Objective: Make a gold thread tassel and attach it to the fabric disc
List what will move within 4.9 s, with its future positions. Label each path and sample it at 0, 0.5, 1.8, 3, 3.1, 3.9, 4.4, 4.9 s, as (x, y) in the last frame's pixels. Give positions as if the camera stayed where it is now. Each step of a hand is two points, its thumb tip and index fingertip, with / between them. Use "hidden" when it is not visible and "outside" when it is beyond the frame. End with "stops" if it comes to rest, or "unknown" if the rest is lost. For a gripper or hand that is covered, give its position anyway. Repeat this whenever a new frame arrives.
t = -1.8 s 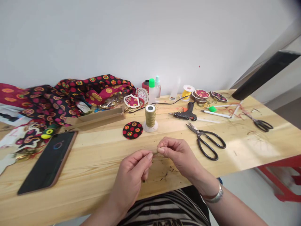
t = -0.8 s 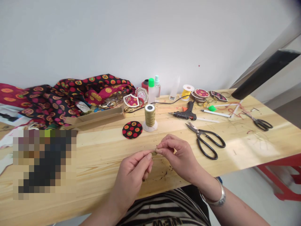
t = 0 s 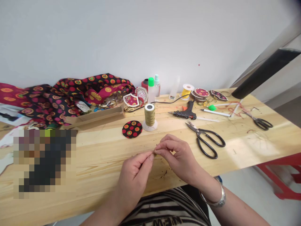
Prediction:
left hand: (154, 157)/(161, 159) (154, 158)/(160, 156) (151, 153)/(153, 163) (152, 153)/(150, 165) (152, 152)/(151, 164) (151, 152)/(151, 166) (152, 153)/(151, 165) (153, 153)/(154, 165)
right hand: (157, 150)/(155, 154) (160, 148)/(160, 153) (158, 151)/(161, 156) (158, 153)/(155, 157) (158, 154)/(154, 158) (159, 151)/(158, 156) (158, 153)/(154, 158) (159, 153)/(159, 158)

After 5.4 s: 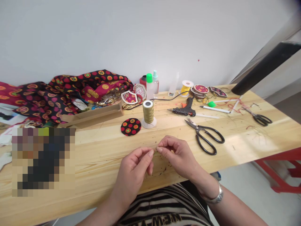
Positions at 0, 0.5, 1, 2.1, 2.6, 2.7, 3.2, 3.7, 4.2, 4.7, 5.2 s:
right hand: (159, 148)/(159, 152) (157, 148)/(159, 153) (157, 150)/(157, 153) (155, 147)/(158, 152) (154, 149)/(155, 152) (153, 149)/(155, 152) (153, 149)/(154, 152) (153, 150)/(155, 153) (154, 151)/(156, 154) (153, 149)/(155, 152) (153, 150)/(153, 150)

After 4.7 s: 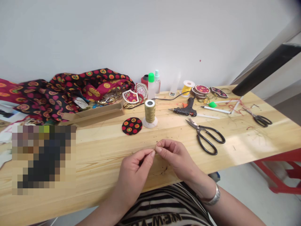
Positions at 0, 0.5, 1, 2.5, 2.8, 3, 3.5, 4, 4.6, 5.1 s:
gold thread tassel bundle: (155, 149) (154, 150) (155, 151) (148, 142) (144, 141) (146, 141) (149, 144) (151, 144) (154, 145) (156, 148)
left hand: (155, 154)/(160, 150) (154, 154)/(160, 149) (155, 155)/(160, 151) (149, 140)/(149, 145) (145, 140)/(146, 142) (146, 140)/(147, 143) (148, 143)/(149, 145) (150, 147)/(152, 144) (152, 148)/(154, 146) (155, 150)/(157, 150)
right hand: (155, 148)/(156, 151) (155, 149)/(155, 149) (155, 149)/(157, 154) (158, 154)/(155, 154) (163, 147)/(160, 144) (159, 154)/(154, 159) (152, 146)/(153, 155) (154, 145)/(153, 149) (163, 136)/(159, 140) (156, 152)/(152, 148)

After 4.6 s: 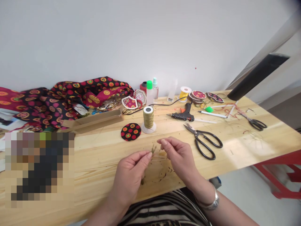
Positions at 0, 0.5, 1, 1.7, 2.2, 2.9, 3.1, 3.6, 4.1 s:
gold thread tassel bundle: (153, 151) (154, 154) (154, 153) (156, 156) (155, 151) (143, 142) (142, 147) (139, 150) (147, 156)
left hand: (151, 154)/(153, 152) (154, 156)/(156, 156) (154, 154)/(158, 156) (157, 158)/(160, 163) (155, 158)/(158, 158) (146, 146)/(147, 148) (143, 147)/(145, 146) (126, 145)/(125, 143) (111, 146)/(113, 134)
right hand: (162, 142)/(158, 146) (155, 158)/(151, 154) (157, 151)/(160, 156) (156, 149)/(158, 154) (157, 146)/(153, 150) (146, 151)/(145, 163) (148, 153)/(150, 165) (159, 151)/(158, 159) (160, 154)/(160, 164)

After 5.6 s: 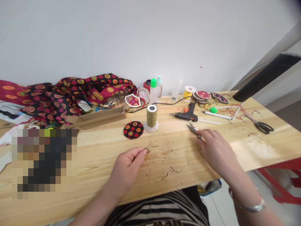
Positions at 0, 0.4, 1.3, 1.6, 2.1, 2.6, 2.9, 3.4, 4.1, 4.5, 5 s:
gold thread tassel bundle: (148, 150) (143, 155) (140, 155) (141, 156) (142, 156) (143, 155) (143, 155) (131, 144) (149, 146) (155, 153) (157, 153)
large black scissors: (200, 136) (205, 138) (186, 153) (173, 163) (174, 161) (174, 161) (174, 162) (207, 145) (212, 143) stops
left hand: (148, 151)/(150, 157) (145, 148)/(146, 150) (138, 148)/(140, 147) (139, 151)/(140, 153) (141, 152)/(143, 154) (143, 153)/(145, 152) (142, 152)/(144, 151) (130, 143)/(132, 142) (149, 150)/(150, 148) (154, 154)/(157, 152) (159, 156)/(161, 159)
right hand: (197, 138)/(196, 135) (210, 145)/(208, 137) unknown

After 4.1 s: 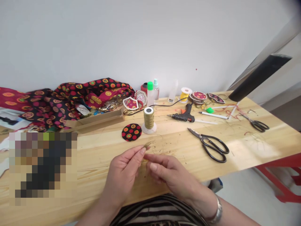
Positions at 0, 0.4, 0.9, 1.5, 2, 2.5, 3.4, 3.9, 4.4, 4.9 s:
gold thread tassel bundle: (147, 148) (152, 154) (154, 154) (154, 156) (142, 155) (140, 153) (149, 153) stops
left hand: (146, 151)/(148, 150) (151, 155)/(154, 153) (156, 157)/(159, 160) (155, 158)/(158, 162) (142, 150)/(144, 152) (141, 150)/(144, 151) (148, 153)/(151, 156) (150, 155)/(153, 157) (150, 155)/(153, 157) (147, 154)/(151, 155)
right hand: (149, 166)/(140, 165) (152, 157)/(147, 149) (154, 152)/(156, 159) (154, 151)/(157, 159) (164, 152)/(163, 155) (162, 156)/(161, 160) (167, 142)/(164, 146) (152, 153)/(152, 156) (157, 147)/(158, 153) (150, 159)/(149, 159)

